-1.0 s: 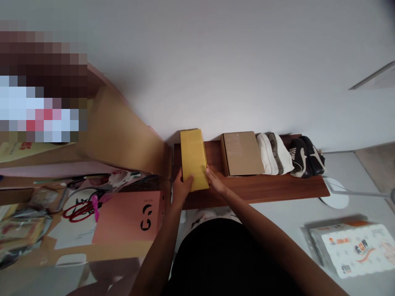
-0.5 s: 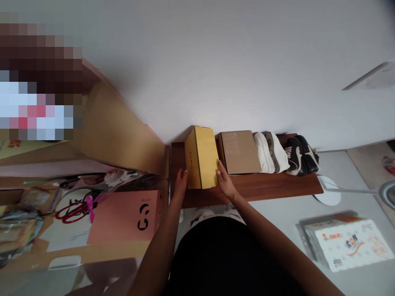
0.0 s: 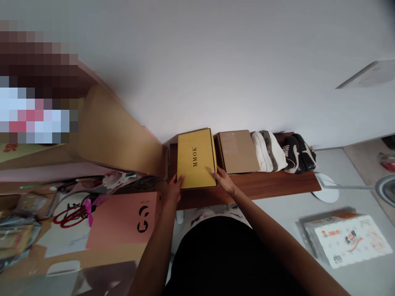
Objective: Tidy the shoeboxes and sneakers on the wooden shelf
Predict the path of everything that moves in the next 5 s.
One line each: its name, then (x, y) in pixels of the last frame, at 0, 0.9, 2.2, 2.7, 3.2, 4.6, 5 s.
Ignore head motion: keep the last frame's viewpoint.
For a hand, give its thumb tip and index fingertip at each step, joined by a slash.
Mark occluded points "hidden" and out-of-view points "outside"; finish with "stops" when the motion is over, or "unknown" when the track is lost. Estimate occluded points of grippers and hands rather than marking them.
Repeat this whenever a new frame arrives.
brown balabala shoebox: (238, 152) (238, 152) (233, 151) (233, 152) (240, 154) (228, 152) (231, 151)
left hand: (183, 175)/(182, 172) (185, 174)/(176, 170) (229, 167)/(224, 166) (237, 168)/(226, 162) (226, 168)/(222, 166) (223, 168)/(214, 164) (246, 171)/(238, 163)

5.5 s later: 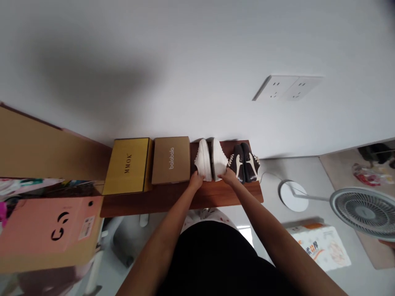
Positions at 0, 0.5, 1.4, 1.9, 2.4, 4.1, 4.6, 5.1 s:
black sneaker with cream laces: (238, 163) (238, 163) (238, 163) (238, 163) (236, 164) (233, 156) stops
left hand: (205, 176)/(201, 172) (206, 176)/(205, 172) (206, 173)/(207, 171) (214, 175)/(214, 168) (236, 186)/(234, 180) (241, 172)/(240, 170) (176, 202)/(177, 201) (120, 188)/(122, 189)

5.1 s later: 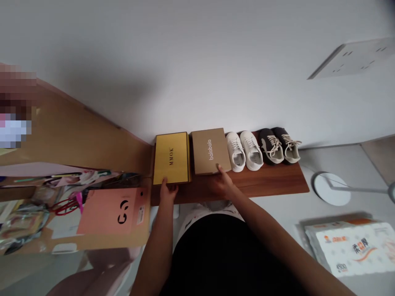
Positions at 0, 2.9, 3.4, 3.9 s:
black sneaker with cream laces: (288, 146) (295, 141) stops
left hand: (167, 178)/(168, 179) (279, 157)/(280, 157) (277, 161)/(271, 157) (222, 190)/(223, 189)

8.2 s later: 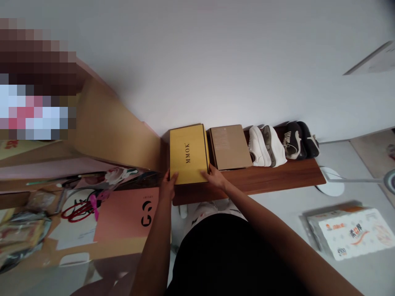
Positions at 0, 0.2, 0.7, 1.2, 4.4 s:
left hand: (177, 173)/(172, 168) (178, 173)/(172, 168) (180, 173)/(174, 167) (178, 170)/(167, 166) (219, 165)/(213, 162)

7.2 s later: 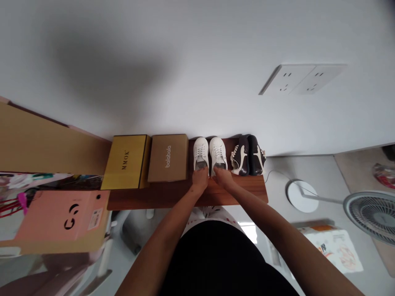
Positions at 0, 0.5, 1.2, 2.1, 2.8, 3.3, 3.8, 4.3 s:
left hand: (209, 175)/(208, 173) (207, 173)/(207, 172) (242, 176)/(238, 169) (242, 170)/(242, 170) (203, 189)/(205, 189) (118, 186)/(121, 187) unknown
right hand: (214, 177)/(215, 174) (212, 175)/(212, 173) (256, 169)/(259, 168) (249, 172)/(251, 170) (228, 186)/(229, 183) (178, 177)/(178, 180) (160, 187)/(180, 181) (165, 190)/(163, 186)

